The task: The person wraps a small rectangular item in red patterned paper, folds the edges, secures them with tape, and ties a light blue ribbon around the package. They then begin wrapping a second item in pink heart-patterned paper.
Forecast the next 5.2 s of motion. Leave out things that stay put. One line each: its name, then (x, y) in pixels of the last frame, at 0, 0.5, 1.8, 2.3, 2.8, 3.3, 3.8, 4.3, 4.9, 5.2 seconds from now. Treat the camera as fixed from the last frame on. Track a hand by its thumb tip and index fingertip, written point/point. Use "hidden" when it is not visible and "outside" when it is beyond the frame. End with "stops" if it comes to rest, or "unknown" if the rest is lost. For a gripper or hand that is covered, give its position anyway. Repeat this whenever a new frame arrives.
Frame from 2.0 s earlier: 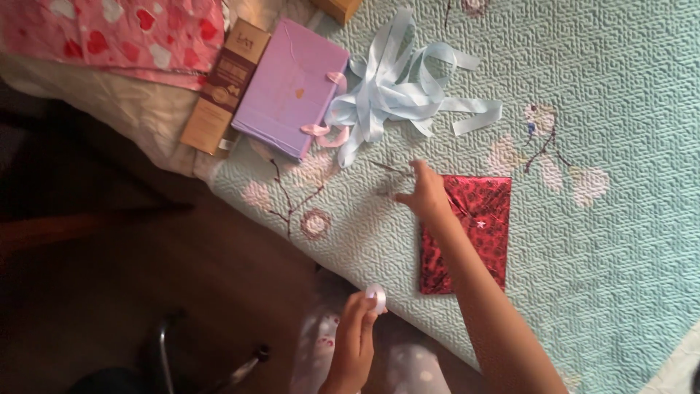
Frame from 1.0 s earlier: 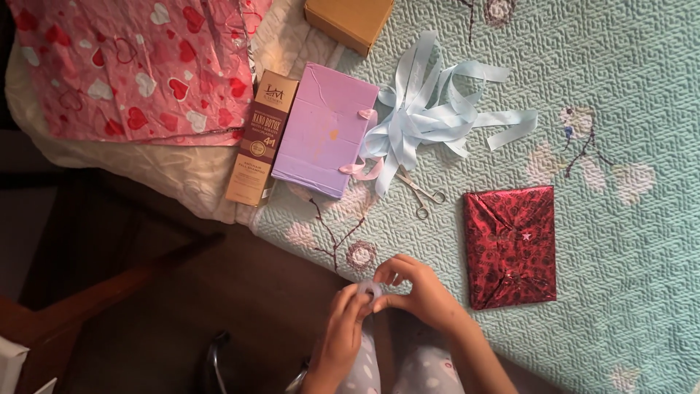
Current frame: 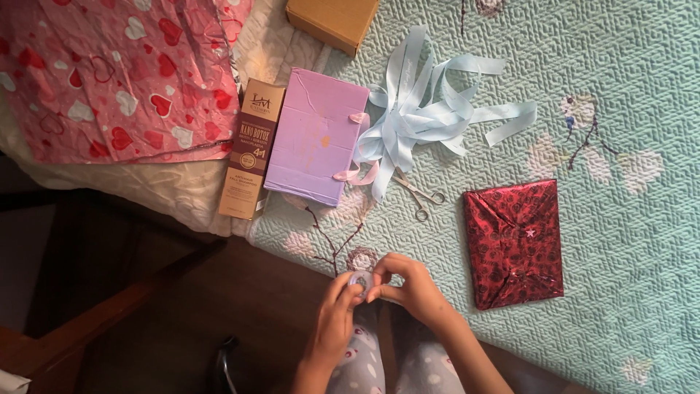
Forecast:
small roll of clear tape: (362, 283) (374, 270) (366, 255) (361, 259) (362, 258) (353, 243) (343, 229) stops
package wrapped in red patterned paper: (514, 244) (514, 244) (514, 244) (514, 244) (514, 244) (514, 244) (514, 244) (514, 244) (531, 247) (516, 237)
left hand: (354, 298)/(360, 287) (358, 286)/(372, 272) (354, 272)/(366, 257) (353, 276)/(363, 262) (354, 274)/(362, 263) (357, 254)/(355, 248) (351, 234)/(343, 226) (375, 255)/(365, 250) (491, 237)/(477, 223) (430, 206)/(441, 204)
right hand: (368, 298)/(378, 282) (385, 276)/(391, 262) (382, 247)/(380, 239) (374, 249)/(375, 244) (375, 246)/(374, 244) (372, 229)/(370, 230) (365, 217)/(362, 213) (553, 253)/(579, 251) (561, 270)/(577, 267) (481, 264)/(503, 251)

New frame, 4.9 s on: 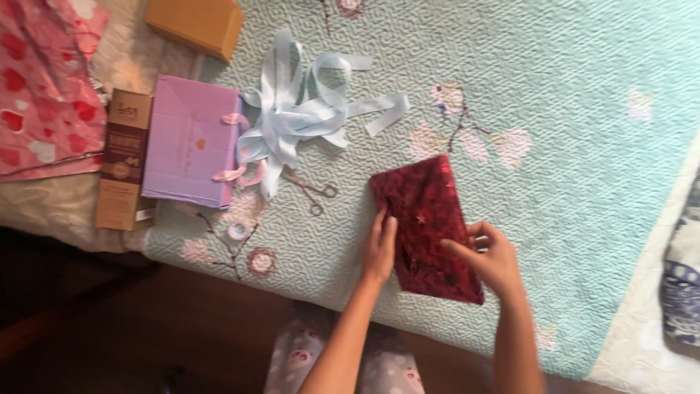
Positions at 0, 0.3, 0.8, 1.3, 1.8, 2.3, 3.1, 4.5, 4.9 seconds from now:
package wrapped in red patterned paper: (427, 229) (402, 220) (382, 225) (401, 216) (389, 196) stops
light blue ribbon length: (320, 90) (320, 90) (320, 90) (320, 90) (320, 90) (333, 98) (434, 213) (416, 185) (409, 147)
left hand: (392, 224)/(386, 213) (339, 203)/(356, 201) (341, 222)/(331, 211) (367, 211)/(353, 187) (345, 178)/(346, 157) (347, 141)/(343, 108) (402, 257)/(402, 255) (421, 166)/(416, 156) (399, 227)/(391, 217)
right hand: (447, 245)/(463, 240) (375, 250)/(391, 234) (417, 222)/(425, 218) (434, 231)/(440, 232) (429, 203)/(434, 202) (415, 185)/(416, 178) (460, 176)/(444, 180) (409, 110)/(393, 124) (449, 17)/(438, 28)

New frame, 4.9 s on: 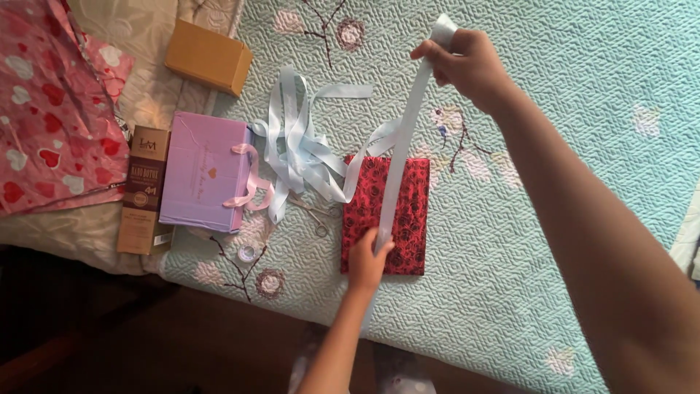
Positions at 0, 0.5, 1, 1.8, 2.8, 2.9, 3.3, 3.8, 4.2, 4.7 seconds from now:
package wrapped in red patterned paper: (385, 216) (385, 216) (389, 217) (402, 234) (411, 218) (407, 216) (408, 210) (410, 196) stops
light blue ribbon length: (398, 164) (393, 204) (390, 212) (402, 228) (417, 218) (413, 217) (413, 213) (414, 207) (408, 216) (425, 170)
left hand: (393, 242)/(386, 231) (390, 288)/(387, 290) (388, 283)/(379, 284) (364, 288)/(373, 285) (397, 268)/(397, 273) (393, 268)/(396, 269) (367, 252)/(379, 261) (385, 244)/(390, 255) (402, 239)/(400, 234) (420, 166)/(416, 167)
right hand: (424, 45)/(417, 56) (401, 161)/(408, 156) (390, 164)/(405, 160) (425, 176)/(418, 175) (395, 312)/(388, 320) (405, 296)/(399, 304) (402, 286)/(404, 286) (383, 314)/(383, 321) (396, 330)/(400, 334) (442, 245)/(436, 235)

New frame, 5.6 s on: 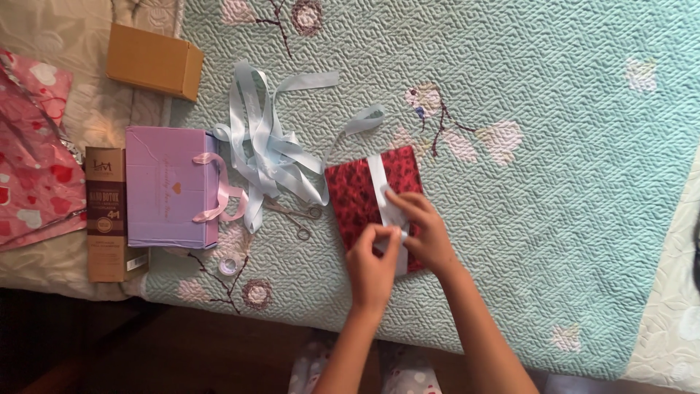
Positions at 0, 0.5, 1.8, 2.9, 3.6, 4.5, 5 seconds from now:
package wrapped in red patterned paper: (377, 208) (379, 228) (387, 210) stops
light blue ribbon length: (389, 211) (401, 219) (411, 221) (421, 218) (397, 222) (388, 234) (396, 234)
left hand: (397, 232)/(392, 233) (397, 196)/(405, 184) (405, 216)/(413, 223) (416, 214)/(412, 197) (412, 174)/(406, 180) (381, 242)/(371, 234) (406, 214)/(401, 213)
right hand: (393, 233)/(388, 194) (406, 230)/(401, 209) (409, 232)/(412, 224) (420, 226)/(422, 220) (390, 258)/(389, 246) (390, 245)/(396, 242) (391, 251)/(399, 251)

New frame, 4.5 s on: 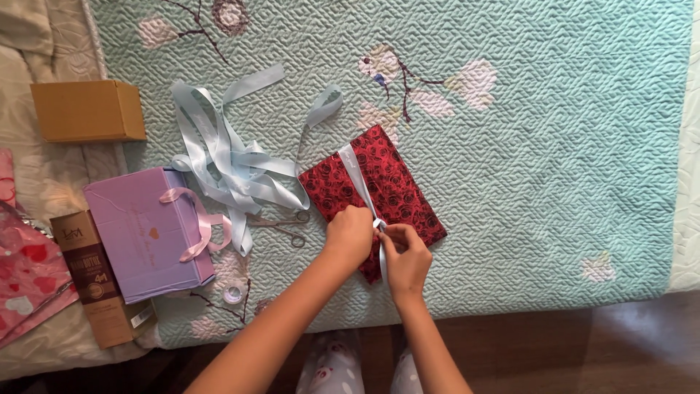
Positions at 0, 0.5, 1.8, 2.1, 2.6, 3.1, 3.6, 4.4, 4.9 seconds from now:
light blue ribbon length: (378, 223) (387, 221) (392, 213) (391, 215) (392, 217) (386, 218) stops
left hand: (374, 234)/(362, 228) (391, 198)/(386, 198) (386, 215)/(384, 198) (388, 212)/(372, 204) (383, 220)/(369, 206) (381, 215)/(377, 203) (381, 212)/(373, 201) (380, 211)/(381, 200) (380, 212)/(381, 200)
right hand: (382, 235)/(388, 231) (386, 241)/(395, 238) (395, 216)/(410, 224) (398, 218)/(401, 213) (392, 213)/(394, 209) (399, 216)/(393, 211) (387, 218)/(391, 214) (395, 220)/(395, 214) (388, 219)/(393, 213)

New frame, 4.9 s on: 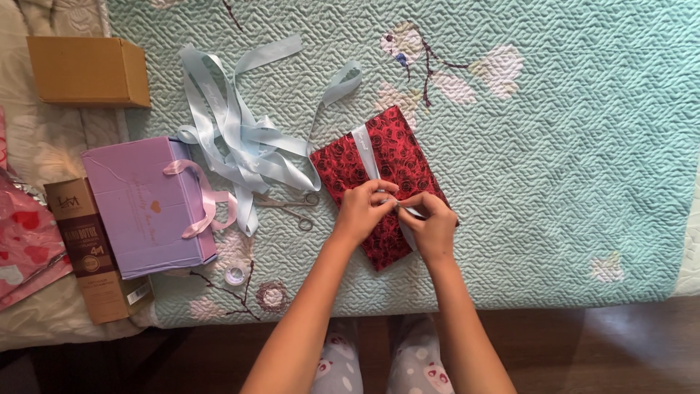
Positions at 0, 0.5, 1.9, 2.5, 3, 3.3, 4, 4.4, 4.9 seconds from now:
left hand: (393, 200)/(395, 188) (397, 192)/(397, 200) (390, 200)/(385, 199) (385, 183)/(379, 185) (395, 178)/(388, 169) (399, 190)/(394, 185) (388, 218)/(382, 218) (378, 210)/(370, 210) (374, 203)/(368, 203)
right hand: (401, 208)/(406, 203) (401, 210)/(409, 208) (400, 215)/(404, 212) (398, 221)/(403, 219) (397, 225)/(415, 213) (391, 220)/(397, 220) (408, 197)/(416, 190) (410, 195)/(417, 192) (413, 195)/(422, 196)

